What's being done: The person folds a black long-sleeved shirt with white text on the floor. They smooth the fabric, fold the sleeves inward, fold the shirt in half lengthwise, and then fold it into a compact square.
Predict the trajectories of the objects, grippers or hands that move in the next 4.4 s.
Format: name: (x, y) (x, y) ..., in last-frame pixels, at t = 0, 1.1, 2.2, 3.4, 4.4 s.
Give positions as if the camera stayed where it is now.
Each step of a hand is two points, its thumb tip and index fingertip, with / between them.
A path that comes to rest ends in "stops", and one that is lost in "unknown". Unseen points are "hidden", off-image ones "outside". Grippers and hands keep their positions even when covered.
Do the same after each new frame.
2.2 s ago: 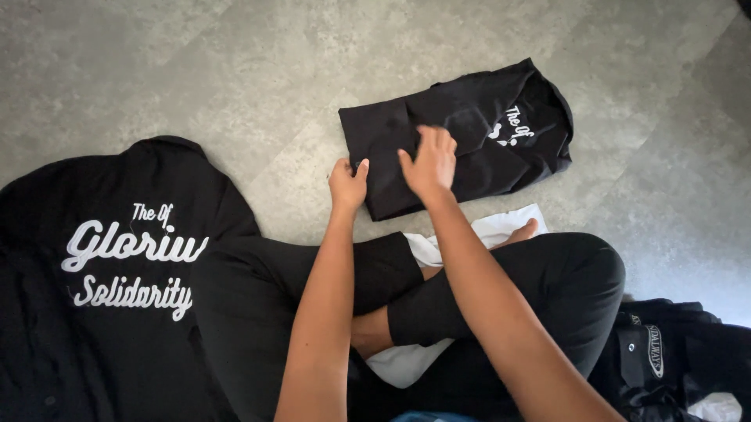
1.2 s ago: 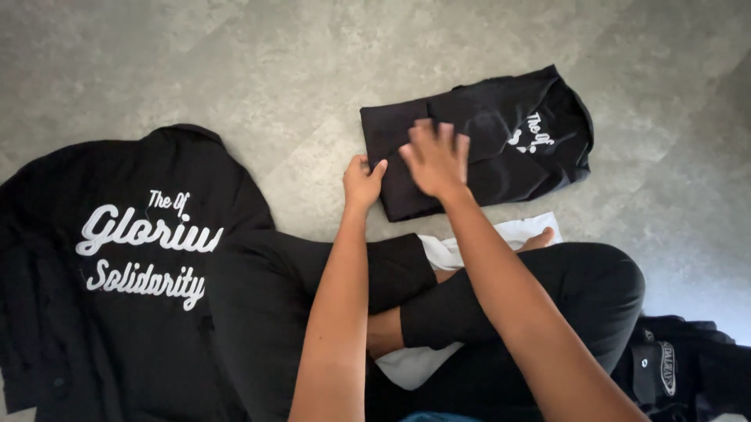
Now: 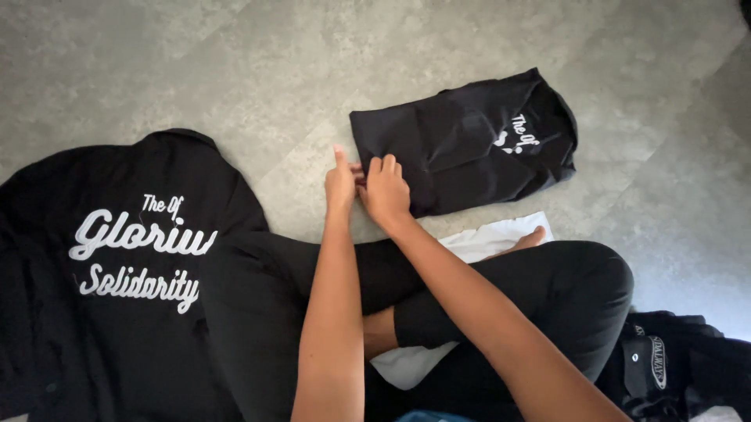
black collared shirt with white logos: (465, 143) (466, 146) (400, 158) (397, 155) (410, 160)
left hand: (340, 148)/(364, 168) (332, 160)/(341, 168) (373, 159)/(330, 157) (406, 161)/(405, 141) (401, 153)/(374, 130)
right hand: (360, 191)/(375, 170) (497, 143)/(509, 136) (438, 136)/(451, 129) (416, 139)/(422, 114) (425, 143)/(437, 118)

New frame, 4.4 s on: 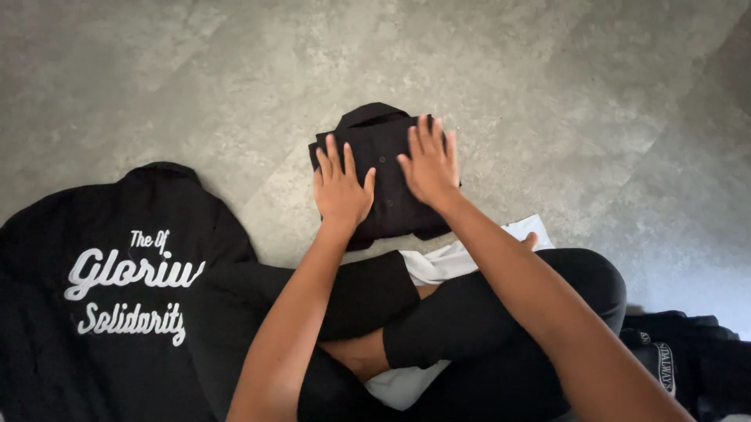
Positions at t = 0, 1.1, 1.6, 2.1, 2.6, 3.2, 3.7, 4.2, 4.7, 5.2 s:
black collared shirt with white logos: (385, 176) (386, 175) (386, 178) (383, 179) (382, 190) (384, 183) (380, 194) (381, 191) (380, 185) (378, 185)
left hand: (374, 171)/(345, 148) (329, 170)/(315, 153) (390, 210)/(372, 177) (346, 228)/(313, 203) (346, 226)/(322, 219) (341, 215)/(324, 212) (321, 190)/(328, 199) (307, 185)/(341, 207) (287, 175)/(325, 186) (277, 173)/(321, 189)
right hand: (399, 157)/(411, 129) (374, 183)/(379, 152) (379, 181)/(379, 152) (381, 198)/(380, 158) (427, 195)/(430, 171) (415, 203)/(422, 175) (349, 238)/(365, 193) (340, 225)/(357, 201) (340, 216)/(357, 189) (340, 188)/(340, 178)

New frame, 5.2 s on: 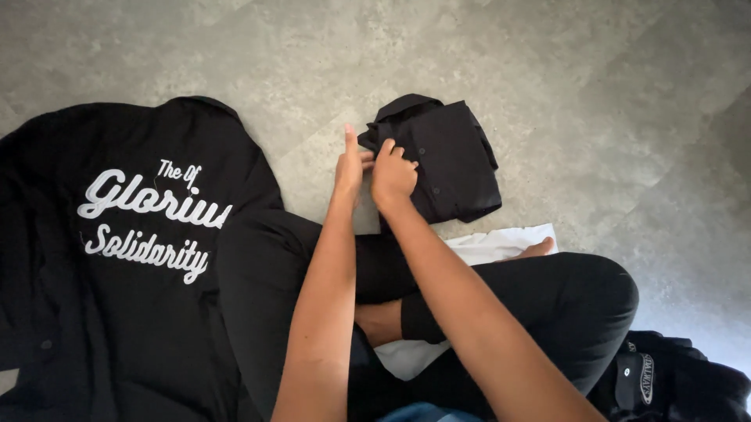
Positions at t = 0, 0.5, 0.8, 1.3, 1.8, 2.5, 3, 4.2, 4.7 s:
black collared shirt with white logos: (433, 161) (400, 153) (431, 131) (427, 146) (428, 149) (428, 149) (428, 149) (421, 146) (422, 158)
left hand: (350, 126)/(377, 153) (323, 134)/(336, 146) (353, 133)/(350, 134) (417, 167)/(400, 133) (415, 178)/(395, 147) (415, 179)/(395, 149) (382, 160)/(340, 151) (373, 127)/(356, 136) (398, 126)/(367, 144)
right hand: (392, 157)/(394, 147) (379, 139)/(385, 118) (455, 109)/(460, 103) (462, 149)/(482, 141) (414, 168)/(432, 135) (437, 150)/(457, 129) (438, 153)/(459, 132) (458, 135)/(477, 145) (461, 130)/(472, 134)

